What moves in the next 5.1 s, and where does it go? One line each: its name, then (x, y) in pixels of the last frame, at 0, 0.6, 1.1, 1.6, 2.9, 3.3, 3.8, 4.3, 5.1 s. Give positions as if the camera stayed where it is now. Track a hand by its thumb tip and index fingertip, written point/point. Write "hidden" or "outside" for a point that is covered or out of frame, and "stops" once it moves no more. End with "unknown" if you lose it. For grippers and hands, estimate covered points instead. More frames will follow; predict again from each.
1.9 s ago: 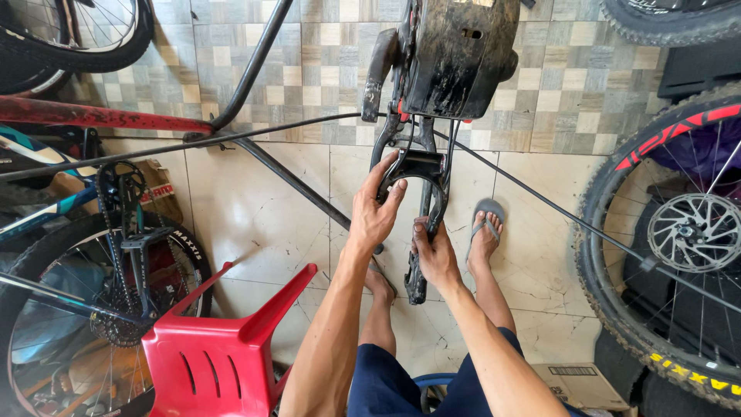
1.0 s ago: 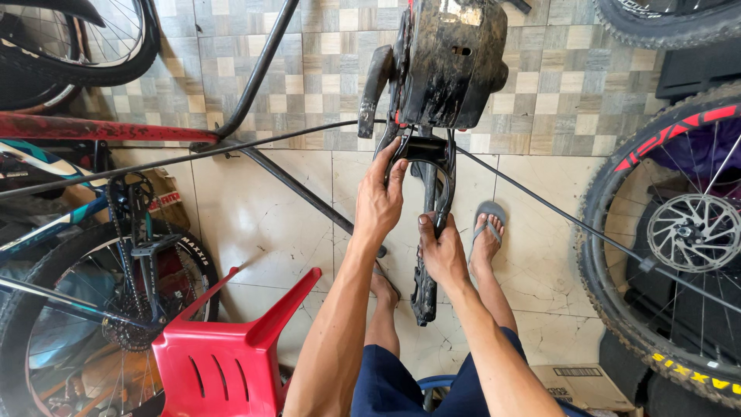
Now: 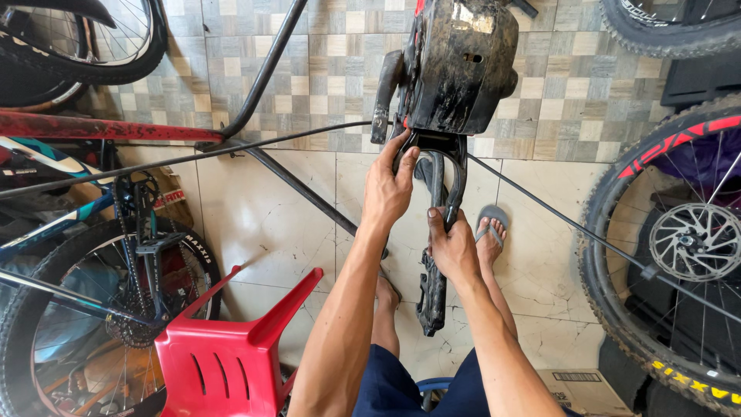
red and black e-bike frame with motor and rear swingarm: (440, 124) (437, 123) (435, 124) (436, 131) (443, 140) (442, 120) (443, 120) (457, 109) (449, 88)
left hand: (415, 147)/(409, 129) (415, 145)/(406, 131) (413, 146)/(405, 133) (414, 149)/(407, 141) (420, 151)/(409, 140) (422, 153)/(408, 127) (409, 149)/(408, 130) (423, 122)/(419, 111) (410, 135)/(411, 99)
right hand: (430, 211)/(433, 219) (429, 208)/(433, 216) (427, 206)/(434, 199) (448, 259)/(455, 239) (444, 294)/(426, 293) (444, 280)/(424, 278) (433, 278)/(435, 257) (446, 286)/(468, 245) (444, 286)/(433, 277)

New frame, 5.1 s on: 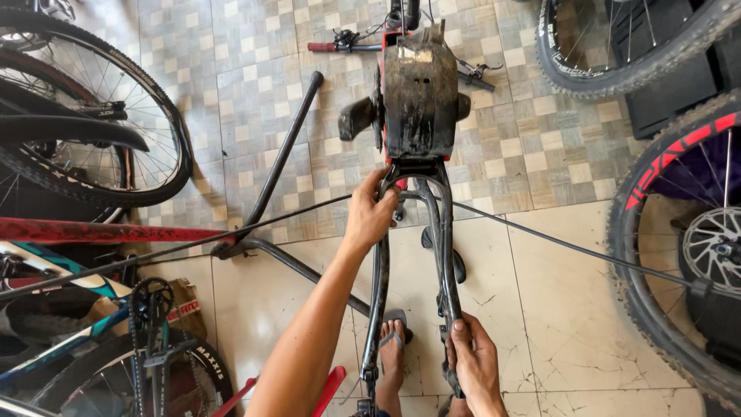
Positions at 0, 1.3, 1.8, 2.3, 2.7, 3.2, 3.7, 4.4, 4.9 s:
red and black e-bike frame with motor and rear swingarm: (417, 155) (445, 212) (434, 166) (432, 163) (432, 165) (433, 164) (439, 175) (419, 175) (425, 173)
left hand: (395, 190)/(392, 168) (450, 109)/(448, 94) (472, 94)/(446, 56) (463, 89)/(447, 71) (461, 87)/(445, 65) (460, 88)/(441, 68) (467, 77)/(463, 44) (374, 340)/(378, 346) (371, 334)/(371, 369)
right hand: (455, 320)/(445, 318) (457, 323)/(441, 333) stops

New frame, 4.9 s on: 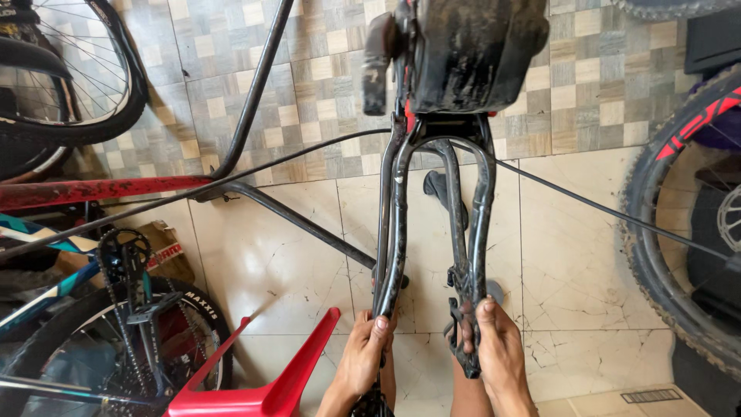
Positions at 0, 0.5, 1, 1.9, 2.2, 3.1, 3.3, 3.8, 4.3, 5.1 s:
red and black e-bike frame with motor and rear swingarm: (449, 111) (465, 103) (463, 109) (456, 116) (461, 114) (466, 111) (465, 111) (457, 114) (460, 111) (434, 109)
left hand: (382, 315)/(382, 347) (391, 318)/(385, 349) (396, 318)/(391, 349) (400, 318)/(401, 338) (398, 317)/(401, 331) (399, 298)/(400, 315) (403, 292)/(400, 307) (399, 285)/(400, 306) (402, 284)/(400, 306) (390, 283)/(393, 305)
right hand: (488, 299)/(462, 313) (495, 264)/(528, 229) (453, 129)/(578, 30) (467, 130)/(468, 136) (468, 125)/(470, 135) (473, 129)/(471, 134) (471, 124)/(464, 130) (469, 125)/(465, 129) (471, 138)/(473, 130) (465, 213)/(463, 215)

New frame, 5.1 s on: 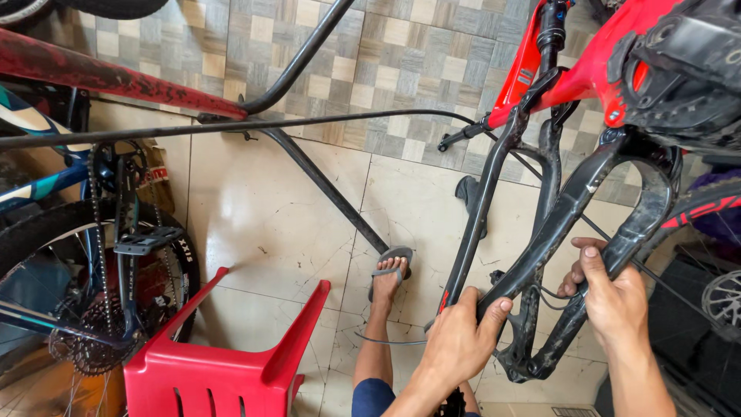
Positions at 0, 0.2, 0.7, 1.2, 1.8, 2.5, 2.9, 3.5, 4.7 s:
red and black e-bike frame with motor and rear swingarm: (619, 133) (623, 134) (630, 137) (621, 142) (633, 138) (628, 144) (648, 158) (638, 150) (630, 143)
left hand: (506, 300)/(484, 319) (502, 302)/(480, 316) (500, 304)/(476, 322) (557, 155)/(547, 118) (588, 127)/(595, 110) outside outside outside outside
right hand: (587, 249)/(572, 247) (584, 251)/(570, 250) (565, 298)/(573, 290) (571, 321)/(528, 318) (570, 322)/(527, 321) (573, 299)/(540, 297) (570, 289)/(537, 289) (590, 251)/(577, 249) (603, 230)/(598, 234)

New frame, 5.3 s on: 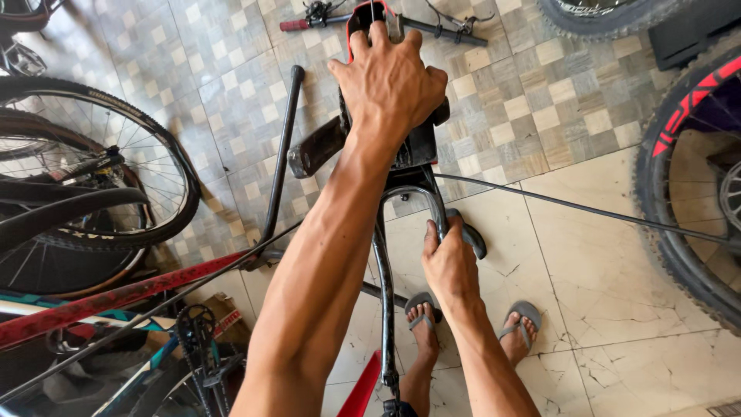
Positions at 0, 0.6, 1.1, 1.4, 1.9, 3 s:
red and black e-bike frame with motor and rear swingarm: (412, 160) (382, 124) (399, 146) (410, 147) (409, 166) (413, 162)
left hand: (423, 72)/(411, 32) (464, 149)/(453, 114) (431, 276)/(437, 261) (440, 283)/(441, 264) (459, 308)/(442, 281) (554, 327)/(543, 293)
right hand: (430, 219)/(442, 218) (423, 235)/(438, 223) (429, 243)/(440, 228) (434, 245)/(445, 231) (456, 251)/(447, 236) (523, 210)/(480, 198)

